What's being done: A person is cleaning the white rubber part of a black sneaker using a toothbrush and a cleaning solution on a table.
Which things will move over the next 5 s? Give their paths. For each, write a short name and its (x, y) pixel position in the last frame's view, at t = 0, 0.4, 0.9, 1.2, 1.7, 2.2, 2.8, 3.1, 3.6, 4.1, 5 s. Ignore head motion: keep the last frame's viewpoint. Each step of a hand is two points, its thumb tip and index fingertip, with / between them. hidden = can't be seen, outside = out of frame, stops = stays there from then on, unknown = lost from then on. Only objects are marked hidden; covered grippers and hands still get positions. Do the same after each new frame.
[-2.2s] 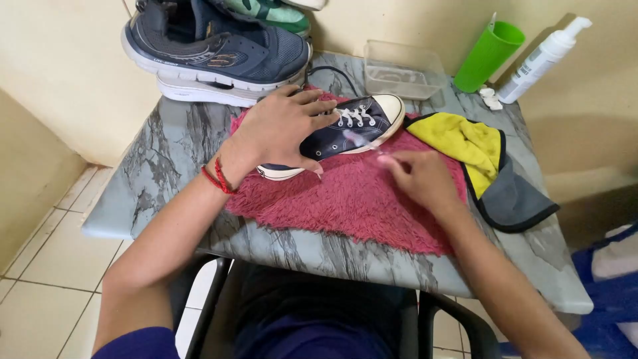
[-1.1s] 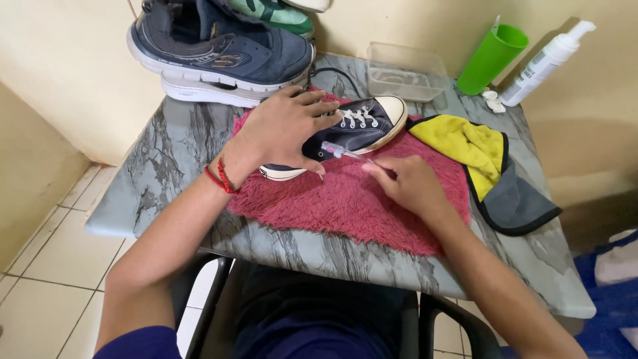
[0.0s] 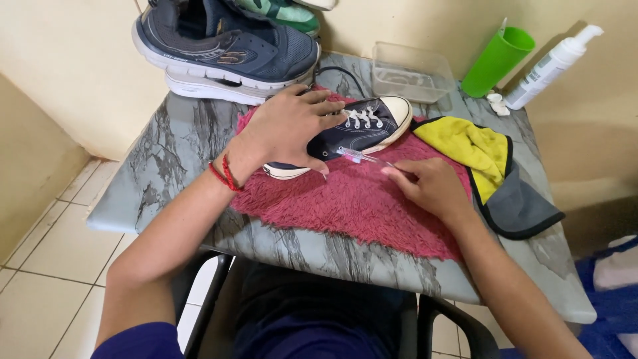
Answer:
clear and pink toothbrush: (375, 161) (374, 159) (383, 156) (361, 149) (368, 150) (381, 155) (390, 152) (383, 151) (377, 146) (373, 143) (400, 151)
right hand: (381, 172)/(386, 171) (382, 171)/(384, 171) (391, 166)/(393, 166) (365, 160)/(368, 158) (373, 163)/(378, 166) (385, 167)/(388, 169) (395, 166)/(399, 167) (389, 165)/(392, 164) (382, 159)/(386, 158) (375, 157)/(382, 156) (409, 164)/(412, 163)

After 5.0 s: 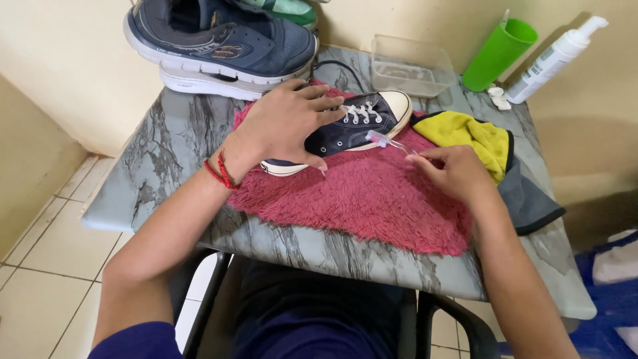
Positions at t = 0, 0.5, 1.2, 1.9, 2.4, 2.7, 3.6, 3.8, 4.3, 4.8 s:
clear and pink toothbrush: (400, 147) (396, 143) (389, 143) (398, 143) (398, 139) (410, 142) (417, 135) (402, 129) (399, 133) (396, 135)
right hand: (408, 160)/(412, 159) (400, 157)/(404, 154) (394, 158)/(397, 157) (403, 154)/(404, 152) (403, 151)/(403, 156) (413, 153)/(415, 153) (423, 145)/(427, 145) (404, 138)/(409, 137) (403, 145)/(407, 146) (399, 147)/(402, 149)

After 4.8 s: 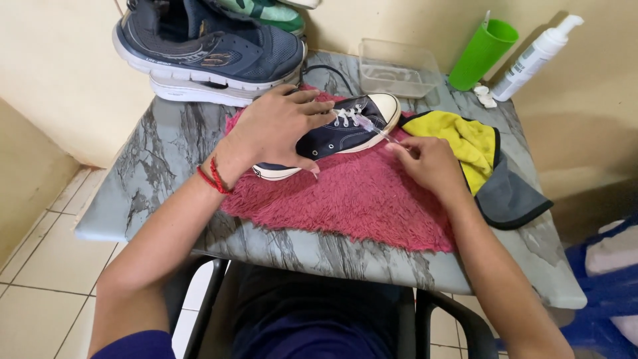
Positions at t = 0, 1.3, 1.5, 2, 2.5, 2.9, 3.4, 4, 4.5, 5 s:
clear and pink toothbrush: (385, 136) (378, 142) (385, 144) (377, 144) (365, 137) (372, 143) (361, 139) (358, 141) (356, 147) (353, 146)
right hand: (388, 147)/(392, 149) (377, 153)/(382, 157) (389, 158)/(394, 163) (378, 155)/(386, 162) (368, 150)/(374, 159) (376, 156)/(382, 164) (365, 153)/(370, 158) (363, 155)/(367, 163) (360, 159)/(365, 167) (363, 160)/(361, 168)

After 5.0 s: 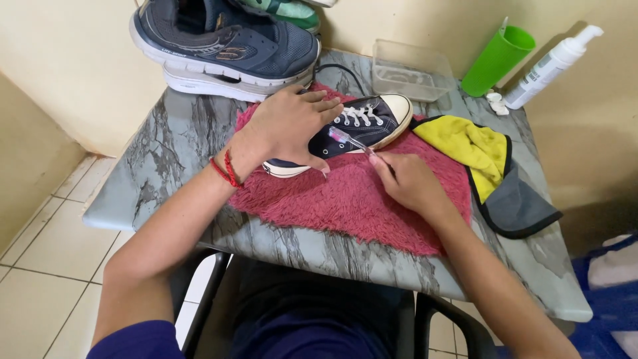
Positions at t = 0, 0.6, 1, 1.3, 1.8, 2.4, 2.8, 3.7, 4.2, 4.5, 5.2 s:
clear and pink toothbrush: (363, 147) (373, 154) (361, 156) (357, 154) (360, 150) (357, 147) (376, 147) (390, 149) (389, 145) (395, 152) (389, 140)
right hand: (372, 161)/(370, 169) (385, 169)/(384, 175) (372, 169)/(372, 177) (369, 166)/(367, 169) (372, 163)/(368, 162) (366, 162)/(360, 163) (385, 162)/(379, 162) (400, 163)/(395, 160) (399, 158)/(395, 158) (401, 166)/(398, 165) (396, 155)/(395, 155)

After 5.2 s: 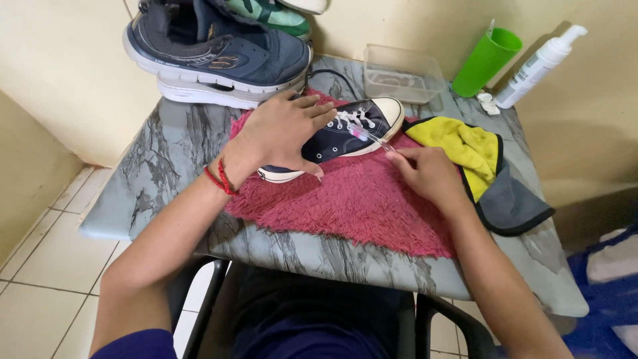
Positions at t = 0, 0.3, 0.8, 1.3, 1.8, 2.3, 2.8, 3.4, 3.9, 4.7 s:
clear and pink toothbrush: (381, 143) (394, 151) (392, 150) (392, 144) (389, 141) (384, 143) (390, 141) (407, 149) (393, 140) (359, 157)
right hand: (389, 157)/(387, 157) (404, 166)/(400, 164) (400, 165)/(397, 165) (399, 160)/(400, 158) (391, 155)/(390, 158) (385, 159)/(385, 159) (394, 158)/(392, 157) (420, 162)/(410, 166) (401, 152)/(400, 151) (368, 171)/(366, 173)

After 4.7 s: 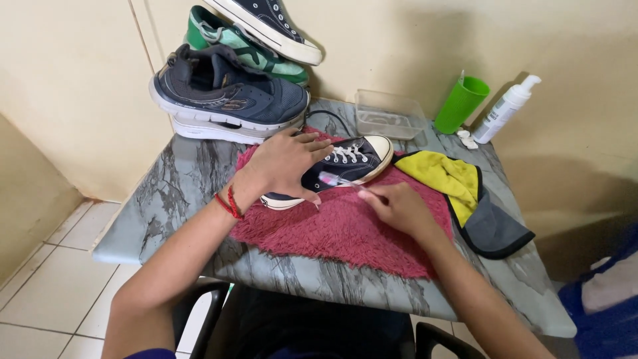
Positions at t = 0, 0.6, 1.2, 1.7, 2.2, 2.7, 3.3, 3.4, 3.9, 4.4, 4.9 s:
clear and pink toothbrush: (354, 185) (373, 176) (352, 187) (346, 187) (350, 187) (351, 184) (365, 177) (371, 176) (367, 179) stops
right hand: (362, 198)/(360, 200) (381, 185)/(379, 191) (356, 198)/(356, 200) (353, 197)/(351, 199) (360, 198)/(354, 193) (359, 196)/(356, 191) (380, 188)/(370, 187) (385, 187)/(374, 187) (380, 190)/(373, 191) (377, 191)/(370, 193) (375, 194)/(370, 198)

